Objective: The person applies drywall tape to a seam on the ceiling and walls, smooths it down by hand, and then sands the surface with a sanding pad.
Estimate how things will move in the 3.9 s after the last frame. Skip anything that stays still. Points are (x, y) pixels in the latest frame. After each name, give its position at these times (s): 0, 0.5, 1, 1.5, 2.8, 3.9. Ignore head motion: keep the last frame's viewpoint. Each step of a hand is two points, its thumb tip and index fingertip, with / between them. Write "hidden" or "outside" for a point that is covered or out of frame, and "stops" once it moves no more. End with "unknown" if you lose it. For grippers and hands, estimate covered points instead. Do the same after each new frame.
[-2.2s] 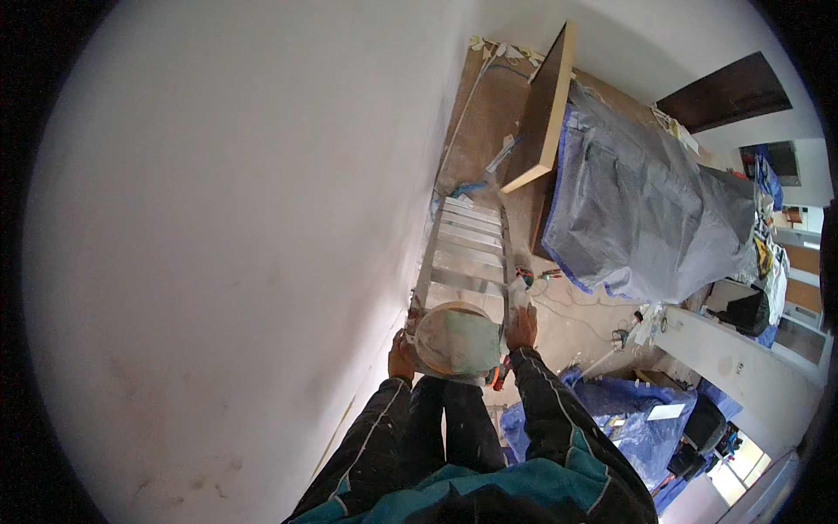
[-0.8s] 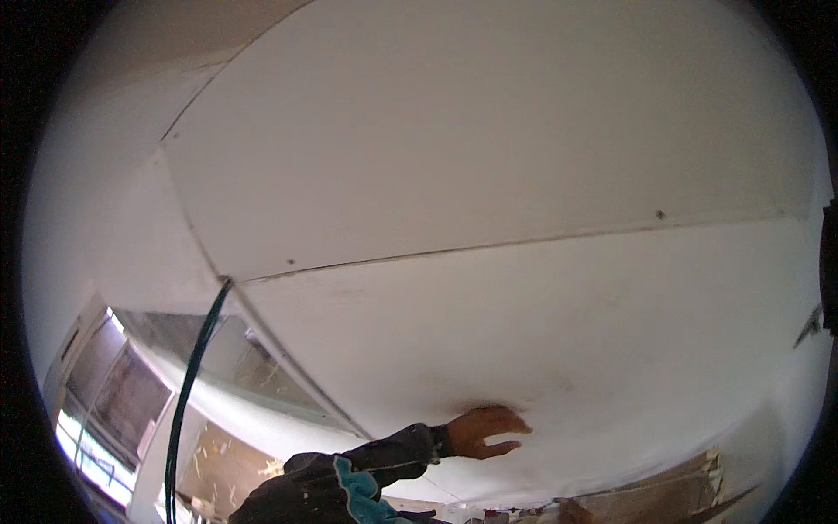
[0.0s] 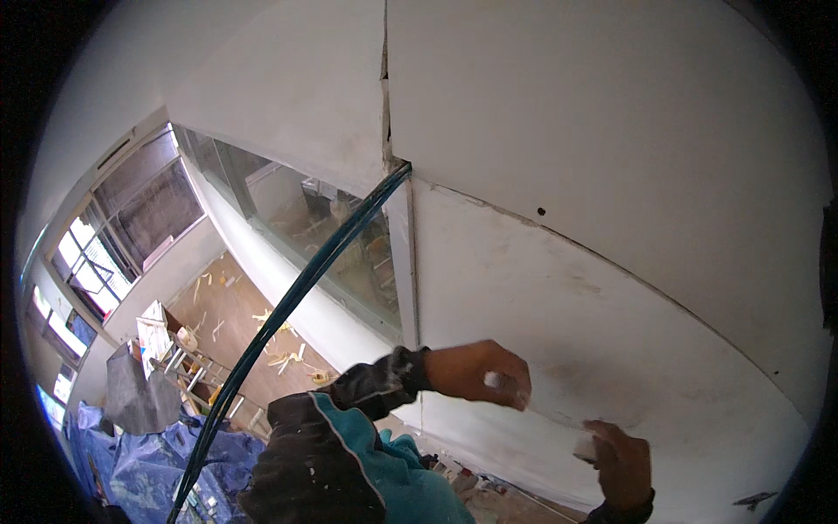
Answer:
roll of white drywall tape: (588, 449) (649, 449) (602, 428) (663, 433) (633, 369) (779, 449)
left hand: (518, 409)/(524, 400) (460, 244)/(473, 251) (548, 431)/(565, 414) (456, 317)/(469, 309) (436, 194)/(440, 201) (437, 186)/(408, 176)
right hand: (599, 442)/(589, 431) (668, 427)/(665, 414) (600, 426)/(610, 423) (670, 399)/(664, 401) (640, 350)/(642, 350) (772, 457)/(791, 429)

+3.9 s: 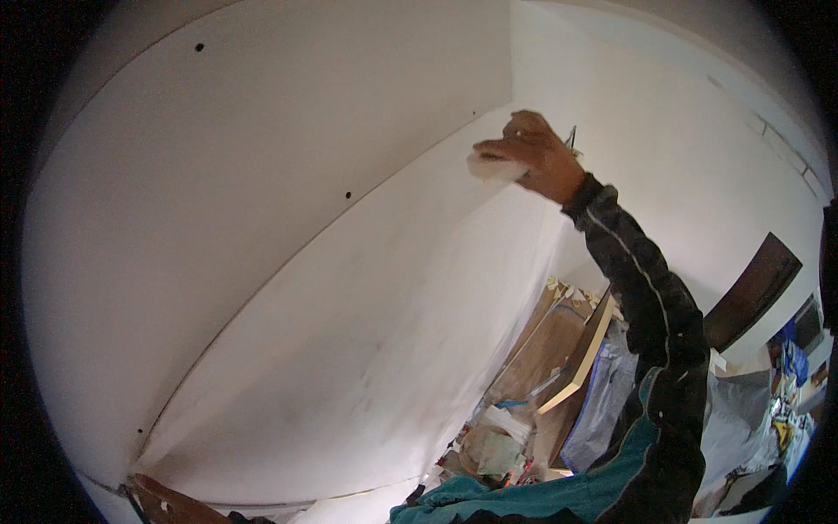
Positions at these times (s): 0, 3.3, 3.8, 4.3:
roll of white drywall tape: (495, 165) (534, 88) hidden hidden
right hand: (501, 173)/(476, 148) (531, 95)/(533, 88) (546, 91)/(548, 93) (544, 95)/(550, 93)

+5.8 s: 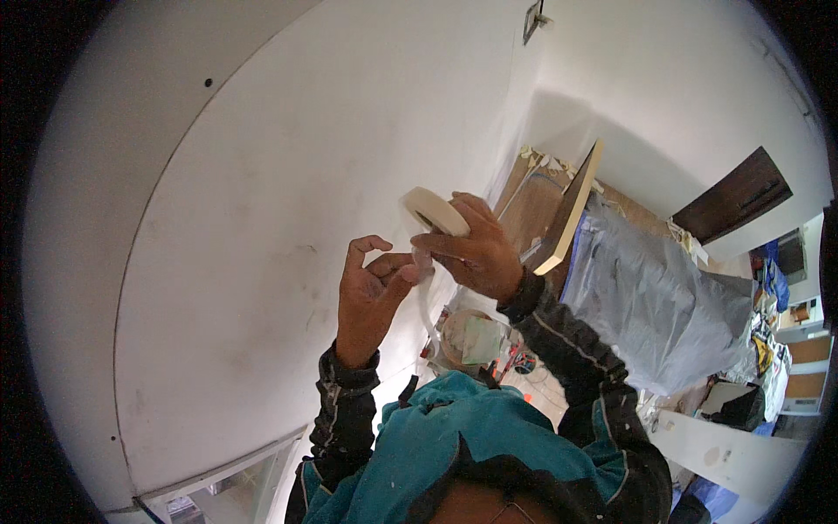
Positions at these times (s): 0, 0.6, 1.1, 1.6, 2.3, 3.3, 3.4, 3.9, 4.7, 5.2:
roll of white drywall tape: (435, 212) (433, 292) (413, 322) (409, 346) (418, 327) (434, 319) (431, 317) (442, 313) (452, 342) (457, 352)
thin dark cutting blade: hidden hidden hidden hidden hidden hidden hidden (466, 322) (476, 342) (473, 354)
left hand: (412, 267)/(391, 246) (424, 325)/(409, 307) (409, 353)/(408, 322) (400, 370)/(399, 355) (407, 351)/(402, 336) (427, 341)/(426, 329) (426, 340)/(424, 328) (438, 337)/(437, 320) (459, 355)/(460, 342) (464, 357)/(465, 344)
right hand: (434, 253)/(420, 239) (432, 316)/(424, 305) (417, 329)/(429, 297) (418, 366)/(411, 352) (459, 379)/(462, 377) (456, 385)/(458, 381) (453, 382)/(454, 377) (484, 321)/(489, 315) (486, 339)/(483, 334) (482, 356)/(480, 351)

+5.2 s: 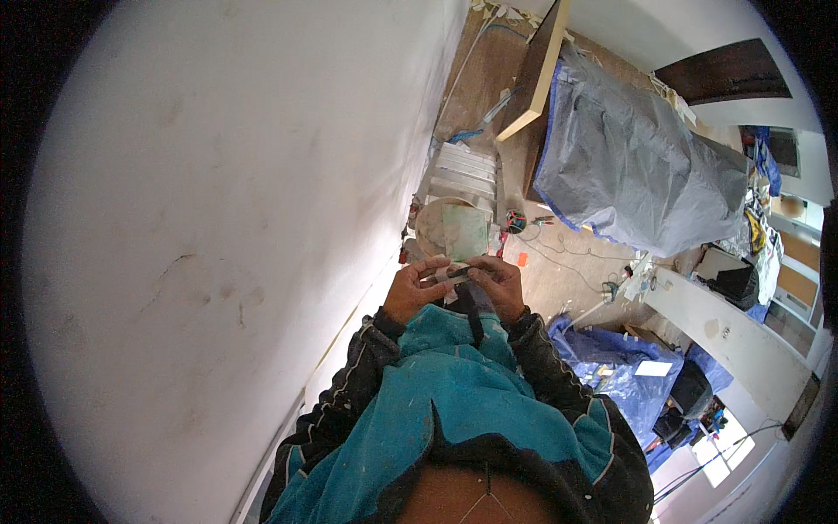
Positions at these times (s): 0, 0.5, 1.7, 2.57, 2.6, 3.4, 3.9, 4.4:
roll of white drywall tape: (439, 279) (441, 319) (457, 310) (402, 274) (404, 270) (418, 253) stops
thin dark cutting blade: (460, 272) (447, 309) (493, 268) (500, 231) (503, 228) hidden hidden hidden
left hand: (449, 284)/(447, 261) (442, 320)/(440, 318) (453, 333)/(455, 316) (392, 271)/(400, 268) (388, 265)/(397, 263) (409, 253)/(386, 245) (397, 287)/(397, 283) (361, 312)/(363, 311)
right hand: (472, 273)/(468, 266) (465, 307)/(461, 303) (506, 280)/(504, 278) (501, 242)/(502, 241) (501, 239)/(501, 239) (496, 259)/(499, 251) (488, 262)/(493, 248) (492, 251)/(498, 241)

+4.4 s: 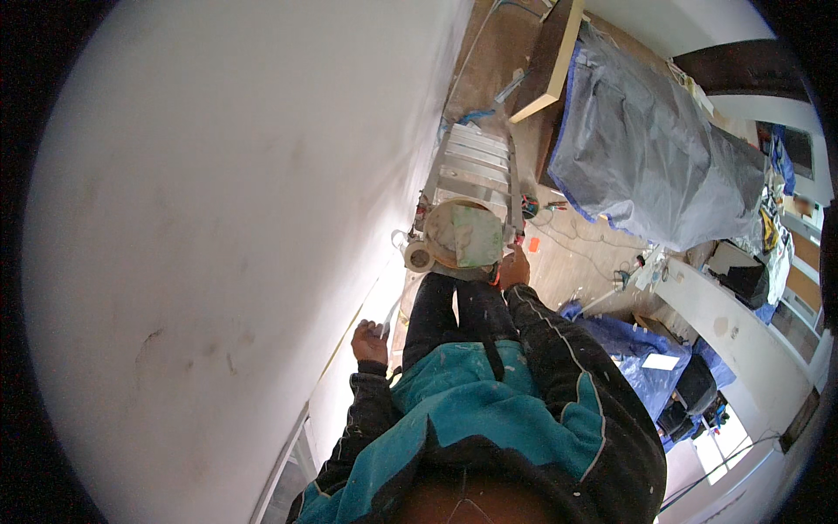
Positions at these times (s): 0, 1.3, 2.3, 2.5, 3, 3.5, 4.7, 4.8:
flat green plastic scraper pad: (479, 237) (543, 200) (346, 304) (368, 306) (351, 287) (351, 307) (353, 304) (381, 287)
left hand: (364, 323)/(366, 322) (359, 321)/(367, 320) (310, 365)/(318, 326) (345, 340)/(347, 322) (335, 318)/(344, 311) (335, 332)/(341, 326) (341, 345)/(349, 331) (357, 325)/(368, 307)
right hand: (504, 255)/(511, 244) (550, 218)/(558, 198) (361, 338)/(353, 282) (397, 340)/(395, 300) (514, 253)/(519, 243) (497, 237)/(495, 229) (473, 222)/(470, 210) (457, 271)/(443, 240)

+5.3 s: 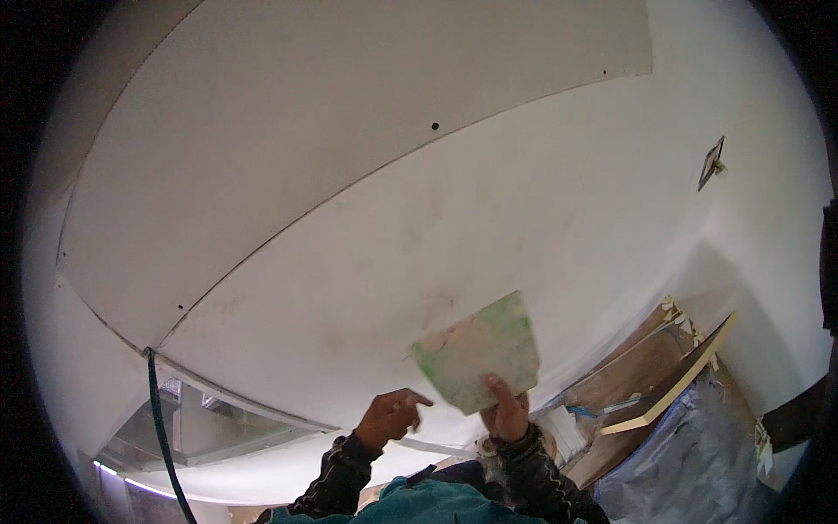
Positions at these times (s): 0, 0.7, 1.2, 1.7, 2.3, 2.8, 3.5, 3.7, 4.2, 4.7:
flat green plastic scraper pad: (479, 352) (480, 145) (372, 224) (438, 144) (351, 230) (293, 276) (304, 213) (238, 329) (296, 348) (211, 371)
left hand: (419, 401)/(425, 405) (397, 418)/(410, 412) (406, 404)/(414, 396) (407, 392)/(418, 383) (418, 385)/(430, 377) (426, 385)/(436, 380) (421, 382)/(434, 374) (423, 383)/(435, 373) (425, 386)/(435, 376) (414, 389)/(431, 382)
right hand: (489, 383)/(494, 357) (525, 214)/(475, 131) (403, 264)/(342, 214) (479, 221)/(443, 130) (367, 264)/(317, 243) (319, 296)/(275, 240) (337, 278)/(290, 204) (253, 359)/(219, 309) (294, 385)/(268, 356) (212, 398)/(193, 353)

